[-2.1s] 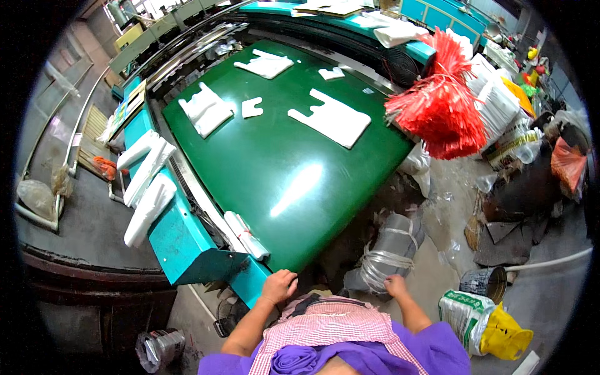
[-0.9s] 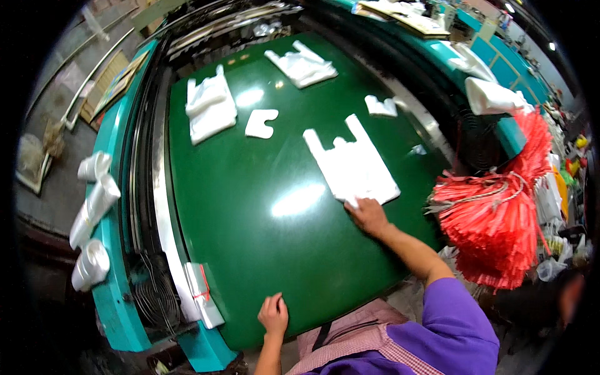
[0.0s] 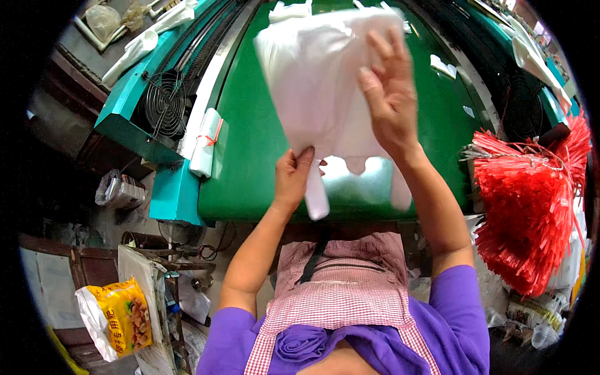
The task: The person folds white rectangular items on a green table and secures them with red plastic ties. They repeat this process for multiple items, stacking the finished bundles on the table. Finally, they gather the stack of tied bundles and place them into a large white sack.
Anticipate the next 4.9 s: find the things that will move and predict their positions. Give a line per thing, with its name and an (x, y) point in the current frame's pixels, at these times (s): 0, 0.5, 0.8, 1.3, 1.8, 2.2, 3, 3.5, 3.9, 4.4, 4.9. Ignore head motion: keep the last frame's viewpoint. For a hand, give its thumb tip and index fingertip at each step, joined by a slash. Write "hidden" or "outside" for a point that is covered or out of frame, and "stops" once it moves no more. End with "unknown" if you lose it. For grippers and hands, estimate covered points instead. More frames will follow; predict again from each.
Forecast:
white plastic bag stack: (328, 89) (335, 141) (326, 135) (364, 126) (378, 122) (372, 157) (365, 157) (371, 160) (344, 173) (346, 179) (347, 167)
red plastic tie: hidden hidden hidden hidden hidden hidden hidden (486, 149) (421, 145) (342, 142) (325, 131)
left hand: (310, 150)/(314, 149) (282, 201)/(291, 187) (316, 164)/(317, 163) (347, 166)/(356, 161) (348, 155)/(352, 141) (331, 175)/(343, 169) (324, 177)/(331, 167) (352, 169)/(353, 158) (322, 185)/(327, 181) (330, 184)/(340, 174) (327, 163)/(326, 164)
right hand: (363, 74)/(390, 32) (371, 208)/(364, 183) (360, 191)/(353, 182) (359, 151)/(359, 134) (357, 168)/(358, 147) (373, 155)/(366, 134) (364, 183)/(372, 177) (485, 150)/(479, 148) (337, 205)/(336, 209) (341, 167)/(333, 170) (331, 200)/(332, 193)

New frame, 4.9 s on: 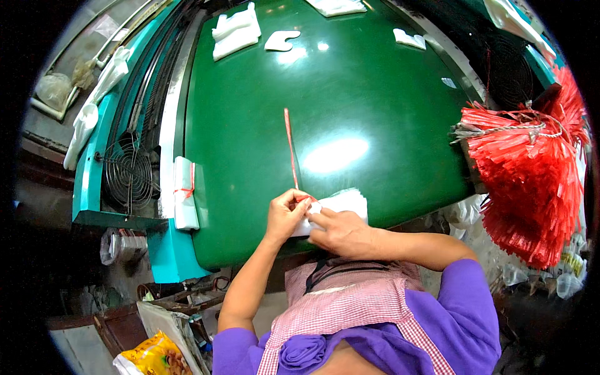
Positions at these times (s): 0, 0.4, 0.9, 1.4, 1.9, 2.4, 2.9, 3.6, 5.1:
white plastic bag stack: (330, 210) (336, 192) (348, 174) (301, 173) (193, 151) (194, 146) (194, 149) (197, 141) (197, 141)
white plastic bag stack: (235, 42) (235, 42) (235, 42) (235, 42) (235, 42) (235, 42) (263, 52) (312, 70) (294, 167)
red plastic tie: (295, 178) (291, 157) (338, 209) (281, 171) (191, 155) (193, 149) (191, 151) (195, 140) (195, 140)
left hand: (309, 199)/(308, 200) (307, 181)/(309, 184) (328, 194)/(323, 195) (282, 191)/(282, 169) (196, 173)/(192, 156) (198, 166)/(194, 152) (200, 168)/(195, 153) (238, 197)/(228, 180) (296, 202)/(293, 196)
right hand: (322, 243)/(321, 235) (333, 211)/(336, 206) (328, 189)/(330, 190) (301, 182)/(299, 167) (246, 98)/(243, 88) (249, 66)/(249, 60) (261, 73)/(267, 63) (318, 96)/(316, 95) (325, 202)/(317, 195)

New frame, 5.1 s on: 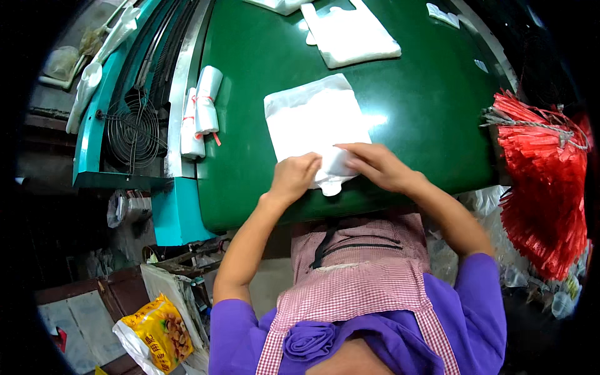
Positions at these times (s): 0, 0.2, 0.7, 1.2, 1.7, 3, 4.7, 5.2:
white plastic bag stack: (317, 127) (320, 123) (315, 120) (320, 118) (347, 156) (347, 179) (349, 156) (218, 90)
red plastic tie: hidden hidden hidden hidden hidden (466, 121) (330, 137) (218, 90)
left hand: (316, 164)/(314, 157) (314, 170)/(318, 159) (319, 151)/(318, 142) (312, 161)/(318, 152) (321, 163)/(333, 155) (340, 182)/(340, 170) (305, 125)/(302, 126) (227, 115)/(224, 96)
right hand: (350, 167)/(341, 158) (334, 169)/(340, 163) (330, 169)/(326, 133) (372, 157)/(358, 149) (373, 167)/(352, 159) (412, 146)/(411, 143) (337, 180)/(334, 166) (337, 77)/(340, 66)

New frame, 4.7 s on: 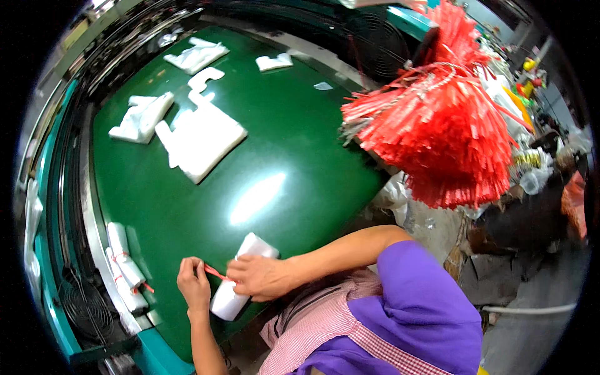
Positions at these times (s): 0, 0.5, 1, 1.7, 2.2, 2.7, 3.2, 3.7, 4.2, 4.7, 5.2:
white plastic bag stack: (243, 277) (125, 261) (129, 253) stops
white plastic bag stack: (204, 139) (202, 146) (234, 197) (214, 257) (217, 267) (214, 270) (209, 259) (243, 300) (236, 287) (234, 287) (253, 288)
red plastic tie: (217, 274) (125, 261) (126, 254) stops
white U-shaped plastic offcut: hidden (164, 168) (180, 167) (192, 160) stops
left hand: (199, 265)/(197, 266) (140, 276)/(129, 261) (182, 276)/(166, 261) (220, 332)/(208, 317) (221, 311)/(221, 308) (242, 320)/(244, 306) (231, 301)/(222, 289) (237, 329)/(238, 318) (229, 308)/(225, 298) (215, 298)/(211, 292) (248, 298)/(240, 287)
right hand: (249, 295)/(239, 287) (202, 203)/(199, 191) (234, 236)/(227, 234) (310, 294)/(272, 274) (280, 291)/(269, 292) (242, 287)/(226, 276) (245, 300)/(223, 277) (251, 279)/(235, 268) (267, 277)/(247, 280) (240, 274)/(243, 263) (358, 145)/(352, 144)

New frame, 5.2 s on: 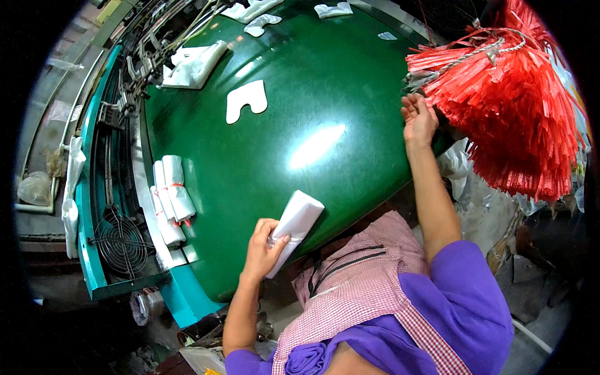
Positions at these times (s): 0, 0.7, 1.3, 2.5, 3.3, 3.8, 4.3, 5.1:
white plastic bag stack: (292, 230) (286, 223) (301, 217) (241, 189) (203, 194) (188, 179) stops
white plastic bag stack: (195, 66) (195, 66) (195, 66) (195, 66) (194, 79) (238, 126) (204, 178) (269, 209)
white plastic bag stack: hidden hidden hidden hidden hidden (263, 76) (259, 80) (253, 85)
red plastic tie: (417, 97) (258, 216) (255, 215) (241, 193) (203, 198) (186, 176) stops
left hand: (287, 240)/(280, 228) (271, 233)/(270, 220) (271, 224)/(272, 227) (222, 226)/(206, 205) (197, 210)/(190, 196) (219, 222)/(210, 208) (258, 235)/(253, 224) (269, 256)/(271, 250)
right hand: (416, 97)/(410, 95) (281, 248)/(277, 249) (283, 248)/(282, 247) (235, 195)/(212, 182) (215, 83)/(216, 84) (280, 146)/(278, 143) (211, 158)/(191, 131) (347, 234)/(334, 234)

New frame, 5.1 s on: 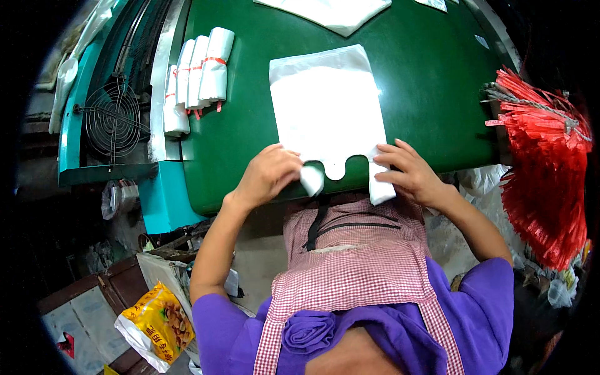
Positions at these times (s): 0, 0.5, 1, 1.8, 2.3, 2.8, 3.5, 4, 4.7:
white plastic bag stack: (328, 112) (339, 100) (377, 73) (381, 115) (380, 125) (383, 136) (317, 144) (360, 135) (394, 120)
red plastic tie: hidden hidden hidden hidden hidden hidden (336, 175) (309, 118) (343, 126)
left hand: (293, 169)/(299, 163) (324, 175)/(338, 160) (342, 125)/(349, 106) (329, 129)/(343, 119) (334, 160)/(348, 141) (348, 145)/(345, 124) (301, 155)/(304, 138) (326, 128)/(328, 116) (336, 123)/(332, 125)
right hand: (390, 181)/(381, 174) (343, 145)/(340, 129) (358, 138)/(357, 102) (376, 129)/(366, 124) (372, 162)/(371, 133) (432, 99)/(429, 96) (358, 198)/(356, 193) (342, 137)/(337, 135) (353, 128)/(350, 127)

